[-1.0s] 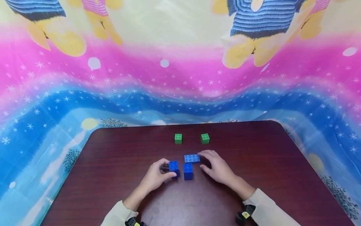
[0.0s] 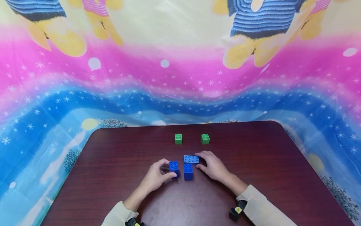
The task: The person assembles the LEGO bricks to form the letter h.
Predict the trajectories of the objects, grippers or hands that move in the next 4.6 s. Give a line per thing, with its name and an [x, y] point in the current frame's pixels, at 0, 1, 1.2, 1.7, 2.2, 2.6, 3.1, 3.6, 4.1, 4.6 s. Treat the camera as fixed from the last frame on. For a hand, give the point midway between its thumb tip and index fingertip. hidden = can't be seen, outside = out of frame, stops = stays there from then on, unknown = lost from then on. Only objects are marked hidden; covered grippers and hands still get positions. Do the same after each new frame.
light blue long LEGO brick: [191, 159] [192, 160] [193, 160] [192, 159] [192, 158] [190, 157] [186, 159] [182, 164] stops
right hand: [197, 161] [197, 162] [198, 162] [198, 161] [197, 160] [196, 158] [192, 161] [188, 165] stops

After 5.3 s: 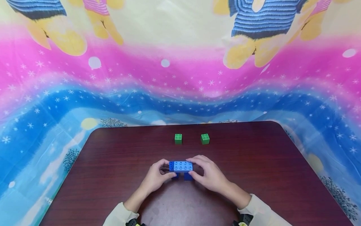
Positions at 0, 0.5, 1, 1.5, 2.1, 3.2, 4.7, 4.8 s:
dark blue square LEGO brick: [173, 169] [173, 169] [173, 169] [173, 169] [173, 169] [179, 175] stops

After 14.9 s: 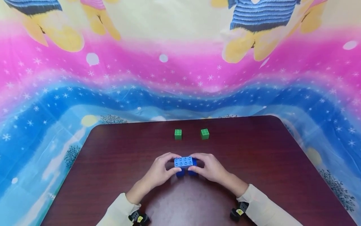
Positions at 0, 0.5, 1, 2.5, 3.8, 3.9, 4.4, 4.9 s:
right hand: [189, 164] [189, 165] [189, 165] [209, 129] [207, 133] [207, 134] [208, 136] [210, 138]

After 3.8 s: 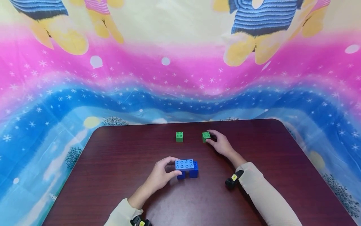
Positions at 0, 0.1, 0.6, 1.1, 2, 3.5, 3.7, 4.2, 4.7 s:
green square LEGO brick: [206, 137] [206, 137] [206, 139] [209, 141] [203, 144] [189, 151] [185, 153] [179, 161] [179, 161]
right hand: [209, 136] [209, 136] [209, 138] [211, 140] [206, 144] [190, 152] [186, 153] [180, 160] [181, 161]

